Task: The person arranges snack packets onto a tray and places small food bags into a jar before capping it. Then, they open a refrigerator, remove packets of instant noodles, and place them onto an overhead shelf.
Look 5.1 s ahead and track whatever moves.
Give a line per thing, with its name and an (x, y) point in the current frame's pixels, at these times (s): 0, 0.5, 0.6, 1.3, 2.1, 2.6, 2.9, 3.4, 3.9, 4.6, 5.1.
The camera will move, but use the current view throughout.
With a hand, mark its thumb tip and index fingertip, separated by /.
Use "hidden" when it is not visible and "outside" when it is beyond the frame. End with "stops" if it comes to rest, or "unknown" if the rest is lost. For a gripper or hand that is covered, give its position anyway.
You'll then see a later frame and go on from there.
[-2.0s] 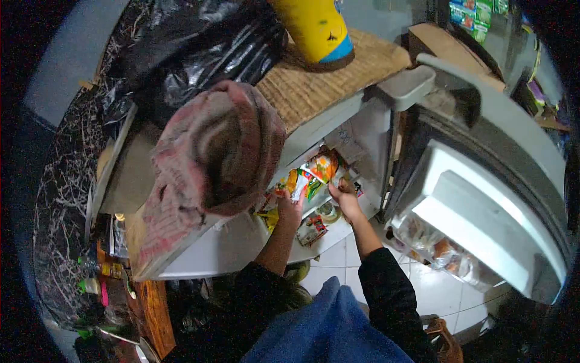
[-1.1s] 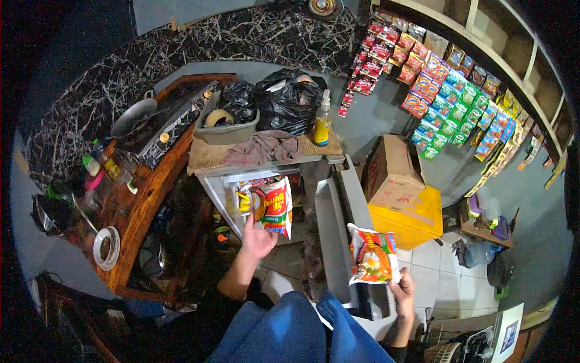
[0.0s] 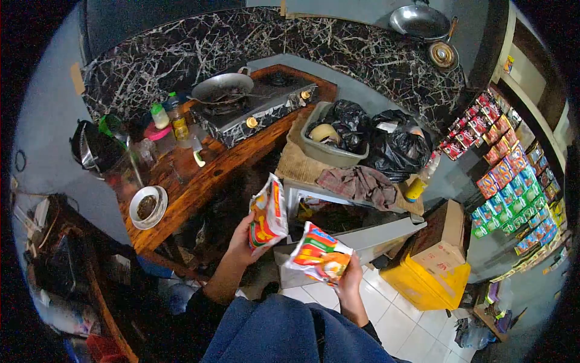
gray refrigerator door: (362, 243) (346, 221) stops
Indomie instant noodle packet: (268, 213) (316, 175) (333, 176) (491, 259) (556, 112) hidden hidden hidden hidden hidden hidden
Indomie instant noodle packet: (319, 255) (364, 235) (368, 238) (492, 298) (552, 123) (528, 78) (522, 76) (521, 80) (532, 104) hidden hidden
left hand: (255, 214)/(269, 209) (298, 181)/(306, 170) (316, 185)/(320, 170) (489, 249)/(490, 241) (546, 122)/(545, 102) (519, 67)/(511, 52) (517, 74)/(517, 71) (516, 82)/(517, 79) (528, 99)/(530, 96) (457, 203)/(455, 199) (436, 227)/(434, 222)
right hand: (353, 252)/(342, 249) (378, 243)/(365, 235) (379, 250)/(369, 245) (497, 307)/(502, 292) (550, 129)/(560, 127) (529, 80)/(538, 68) (519, 72)/(528, 70) (521, 77)/(521, 83) (531, 117)/(541, 106) (466, 218)/(463, 208) (444, 248)/(437, 241)

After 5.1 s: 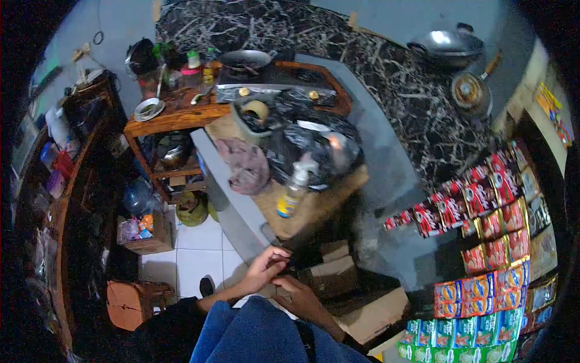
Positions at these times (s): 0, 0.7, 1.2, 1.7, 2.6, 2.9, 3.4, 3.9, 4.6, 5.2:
gray refrigerator door: (228, 204) (228, 204) (244, 212) (245, 225) (249, 294) (260, 322) (279, 335) (284, 349) stops
Indomie instant noodle packet: hidden hidden hidden hidden hidden hidden (280, 218) (280, 218) (287, 219) (223, 238)
left hand: (284, 265)/(286, 256) (163, 196)/(164, 183) (200, 145)/(204, 134) (200, 144)/(208, 134) (138, 220)/(152, 224) (143, 245)/(152, 250) (194, 216)/(204, 213) (282, 208)/(287, 205) (285, 206)/(291, 206) (215, 210)/(219, 210)
right hand: (274, 297)/(272, 281) (165, 196)/(168, 180) (199, 146)/(202, 134) (203, 145)/(209, 142) (141, 225)/(152, 223) (146, 275)/(150, 289) (205, 341)/(201, 356) (248, 231)/(253, 231) (291, 228)/(295, 228) (228, 250)/(231, 250)

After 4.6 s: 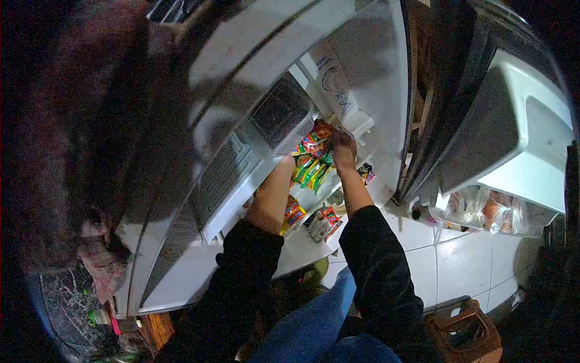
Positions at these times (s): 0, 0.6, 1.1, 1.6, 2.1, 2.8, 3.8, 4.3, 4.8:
gray refrigerator door: (494, 136) (494, 136) (487, 139) (484, 157) (461, 217) (328, 262) (208, 313) stops
Indomie instant noodle packet: hidden (315, 248) outside hidden hidden outside hidden hidden hidden
Indomie instant noodle packet: (315, 139) (433, 257) hidden hidden hidden hidden hidden hidden hidden
left hand: (292, 149)/(290, 139) (316, 287)/(316, 278) outside outside unknown
right hand: (330, 133)/(329, 129) (432, 240)/(430, 230) unknown

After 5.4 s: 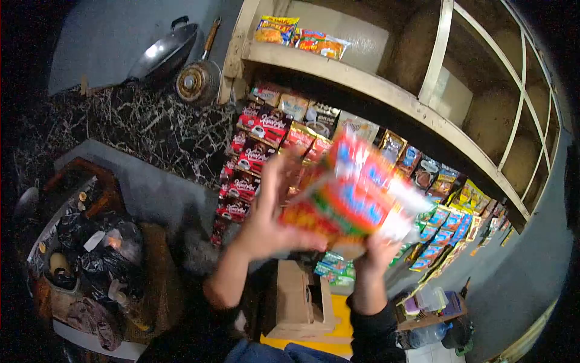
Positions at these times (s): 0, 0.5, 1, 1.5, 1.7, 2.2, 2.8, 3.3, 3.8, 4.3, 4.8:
gray refrigerator door: (95, 343) (95, 343) (95, 343) (95, 343) (95, 343) (95, 343) (95, 343) (95, 343) (95, 343) (107, 352) (107, 351)
Indomie instant noodle packet: (367, 159) (336, 0) hidden hidden hidden hidden hidden hidden hidden hidden hidden
Indomie instant noodle packet: (349, 209) (326, 23) (322, 42) (320, 43) (324, 43) (324, 48) (324, 48) hidden hidden hidden hidden
left hand: (325, 244)/(288, 150) (310, 19)/(302, 12) (313, 41)/(307, 15) (301, 53)/(307, 39) (302, 51)/(306, 39) (288, 234)/(281, 223) (235, 345)/(226, 338) outside unknown
right hand: (372, 233)/(396, 204) (325, 23)/(356, 15) (325, 34)/(353, 28) (320, 56)/(349, 32) (319, 39)/(346, 37) (298, 260)/(303, 236) (241, 346)/(235, 333) outside unknown

